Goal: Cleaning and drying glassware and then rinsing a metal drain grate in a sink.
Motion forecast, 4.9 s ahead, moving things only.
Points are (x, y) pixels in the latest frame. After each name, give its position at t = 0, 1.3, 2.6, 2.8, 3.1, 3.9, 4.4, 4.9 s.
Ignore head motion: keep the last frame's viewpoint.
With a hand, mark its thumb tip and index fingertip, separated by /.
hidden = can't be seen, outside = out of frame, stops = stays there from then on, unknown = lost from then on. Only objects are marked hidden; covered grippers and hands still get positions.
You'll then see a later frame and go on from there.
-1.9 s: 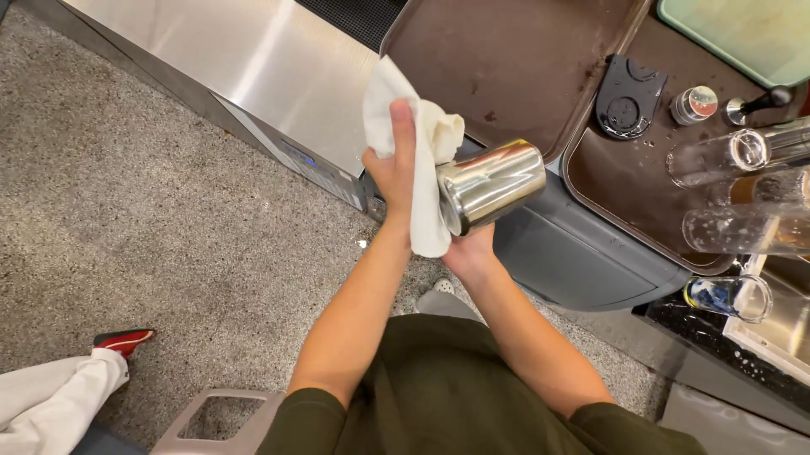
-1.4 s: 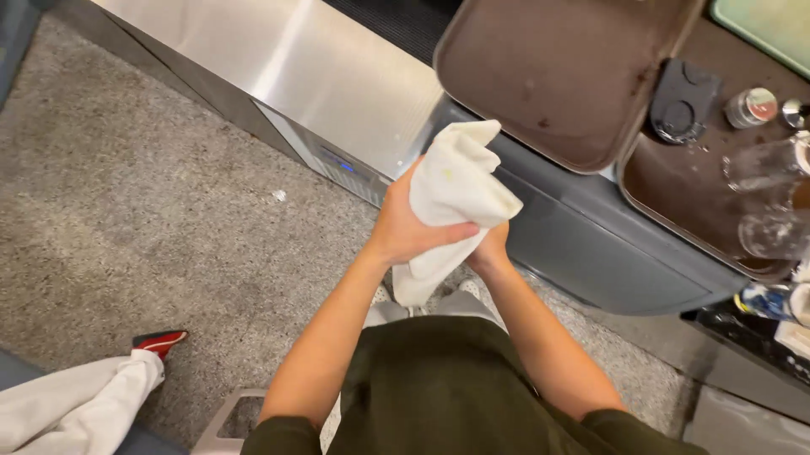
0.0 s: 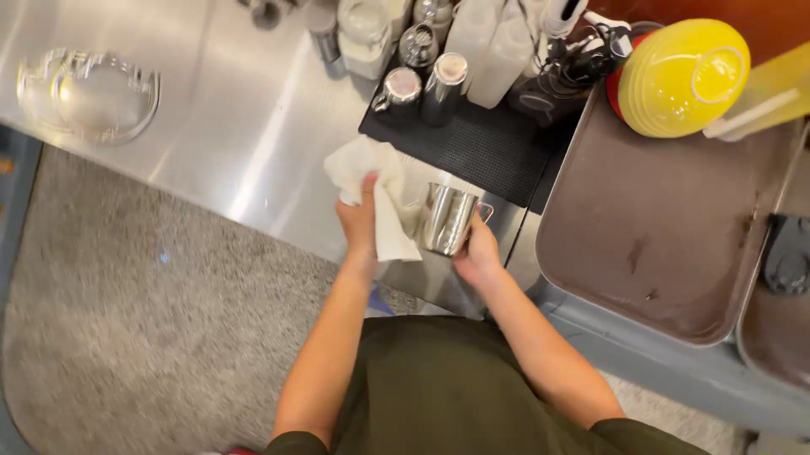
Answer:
white cloth: (377, 192) (359, 164) (687, 353) (704, 360) (690, 342) (718, 327) (677, 278) (790, 349)
steel milk pitcher: (448, 220) (473, 109) (488, 119) stops
left hand: (374, 177)/(375, 175) (364, 144)/(369, 148) (716, 330)/(709, 321) (734, 338)/(725, 327) (720, 318)/(711, 313) (716, 295)/(739, 303) (639, 430)/(645, 378) (756, 387)/(776, 318)
right hand: (471, 210)/(455, 205) (482, 113)/(476, 131) outside outside outside outside outside (761, 365)/(779, 321)

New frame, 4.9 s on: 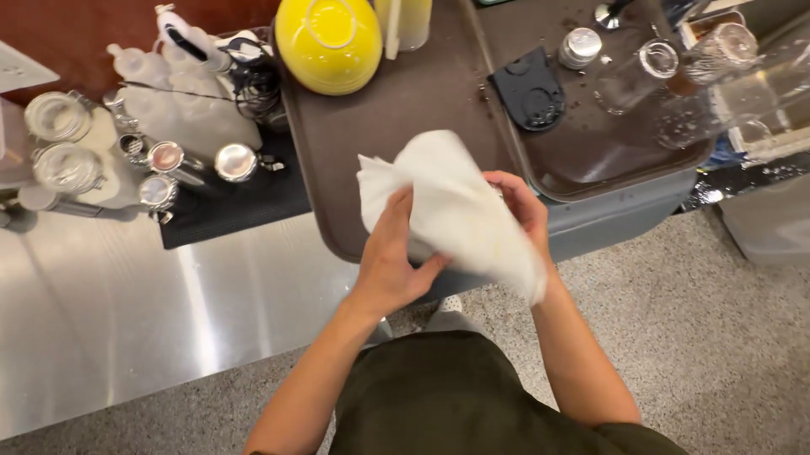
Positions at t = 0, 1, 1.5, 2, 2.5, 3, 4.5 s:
white cloth: (453, 212) (435, 274) (391, 290) (232, 294) (324, 277) (369, 281) (202, 284)
steel shaker tin: hidden hidden (396, 266) (432, 246) (357, 248) (404, 258) (264, 276)
left hand: (454, 260)/(429, 197) (442, 311)/(451, 274) (368, 313)/(368, 312) (288, 292)/(293, 264) (397, 292)/(377, 268) (400, 328)/(387, 249) (254, 310)/(228, 274)
right hand: (487, 224)/(486, 177) (445, 262)/(442, 237) (403, 235)/(393, 250) (418, 222)/(401, 236) (392, 239)/(391, 222) (385, 312)/(370, 218) (286, 232)/(266, 245)

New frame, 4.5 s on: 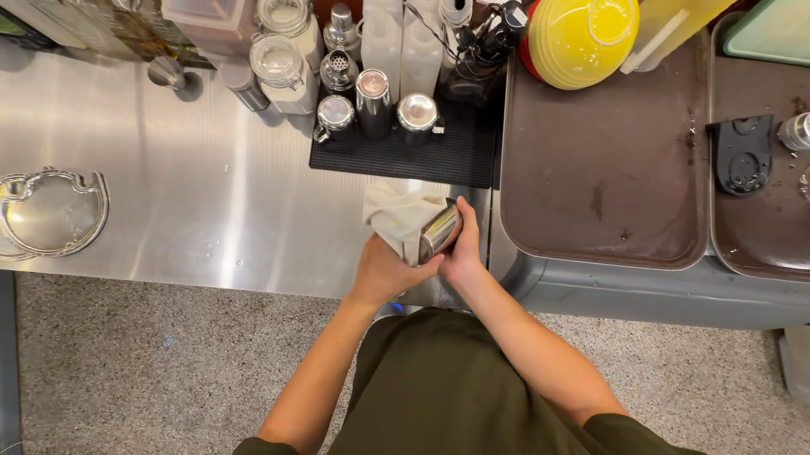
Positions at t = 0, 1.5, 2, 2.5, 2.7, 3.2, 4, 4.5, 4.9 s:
white cloth: (400, 217) (379, 117) (359, 127) (457, 277) (503, 315) (694, 362) (730, 302) (754, 346) (670, 381)
steel shaker tin: (439, 231) hidden hidden (359, 149) stops
black tamping mat: (742, 154) (742, 154) (742, 154) (742, 154) (742, 154) (742, 154) (742, 154) (707, 164) (783, 160)
left hand: (439, 260)/(426, 218) (373, 160)/(363, 116) (362, 162)/(346, 128) (475, 292)/(471, 274) (528, 338)/(518, 317) (738, 372)/(719, 338) (741, 291)/(729, 279) (757, 334)/(739, 317) (669, 369)/(658, 352)
right hand: (463, 198)/(432, 202) (401, 205)/(390, 208) (409, 221)/(394, 225) (474, 274)/(460, 270) (516, 317)/(502, 309) (718, 370)/(699, 354) (796, 198)/(795, 170) (735, 144)/(762, 121) (773, 177)/outside

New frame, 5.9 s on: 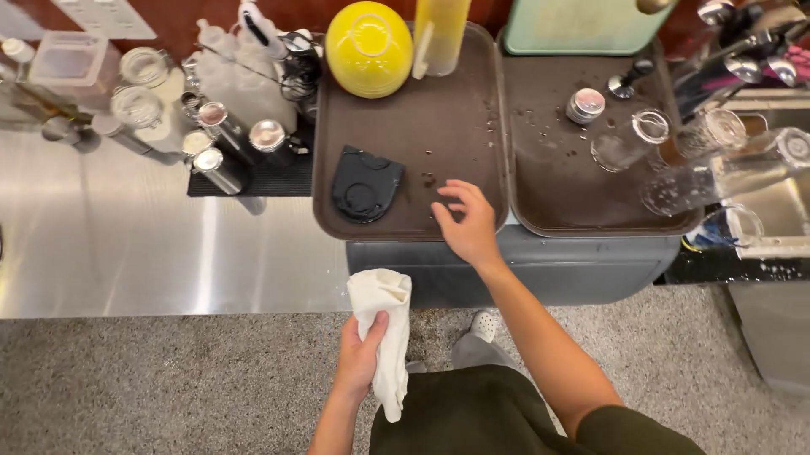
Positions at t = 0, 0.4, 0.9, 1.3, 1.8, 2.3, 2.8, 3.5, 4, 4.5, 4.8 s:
white cloth: (386, 331) (502, 285) (610, 239) (601, 241) (547, 259) (567, 260) (541, 254) (496, 235) (526, 232) (600, 245) (610, 244)
black tamping mat: (367, 185) (367, 185) (367, 185) (367, 185) (367, 185) (374, 168) (361, 110) (357, 131) stops
round silver coffee distributor: (585, 106) (585, 106) (585, 106) (571, 120) (426, 212) (422, 219) (422, 219) (424, 178) (405, 110) stops
left hand: (382, 315)/(387, 307) (499, 271)/(502, 260) (592, 132)/(586, 106) (566, 147)/(571, 111) (439, 224)/(424, 197) (397, 188)/(358, 150) (388, 122)/(329, 98) (427, 195)/(422, 169) (458, 137)/(457, 113) (622, 94)/(650, 65) (621, 89)/(636, 67)
right hand: (435, 205)/(440, 189) (547, 214)/(530, 216) (619, 218)/(599, 216) (605, 216)/(583, 216) (540, 232)/(523, 233) (565, 234)/(547, 234) (540, 228)/(523, 227) (500, 209)/(485, 205) (535, 206)/(518, 203) (617, 220)/(596, 215) (625, 218)/(602, 213)

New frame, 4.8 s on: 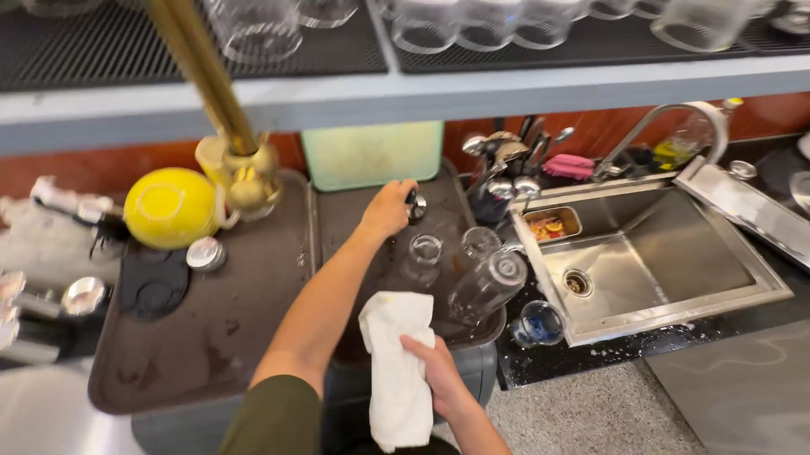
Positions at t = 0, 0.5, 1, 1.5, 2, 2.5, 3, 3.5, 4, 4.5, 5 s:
white cloth: (399, 367) (330, 369) (379, 384) (386, 391) (225, 434) outside outside outside outside outside outside
black-handled coffee tamper: (415, 203) (250, 244) (237, 246) stops
tall clear measuring cup: (487, 287) (487, 287) (487, 287) (486, 288) (443, 342) outside outside outside outside outside outside
left hand: (410, 208)/(415, 190) (251, 247)/(243, 228) (386, 404)/(374, 326) (349, 369)/(383, 364) (263, 432)/(282, 394) outside outside outside outside outside outside
right hand: (404, 338)/(393, 332) (334, 340)/(322, 340) (421, 356)/(388, 346) (464, 294)/(502, 250) (492, 345)/(490, 317) outside outside outside outside outside outside

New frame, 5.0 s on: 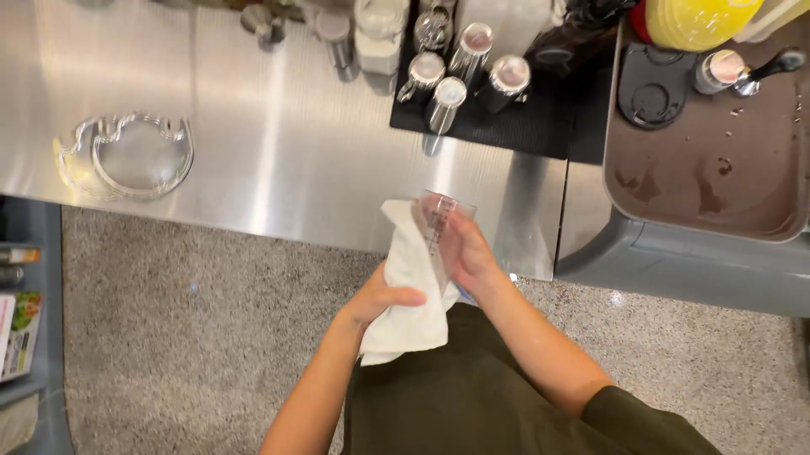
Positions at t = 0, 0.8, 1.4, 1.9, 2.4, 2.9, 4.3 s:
white cloth: (409, 288) (573, 94) (610, 72) (527, 97) (474, 162) (491, 286) outside
tall clear measuring cup: (440, 238) hidden hidden (575, 69) (574, 71) (588, 57) (588, 57)
left hand: (419, 298)/(427, 248) (559, 149)/(569, 85) (569, 70)/(612, 40) (510, 89)/(531, 58) (457, 154)/(477, 134) (503, 280)/(500, 277) outside
right hand: (454, 211)/(428, 195) (588, 116)/(538, 107) (561, 101)/(539, 107) (542, 96)/(566, 98) (531, 111)/(580, 104) (548, 286)/(516, 269) outside

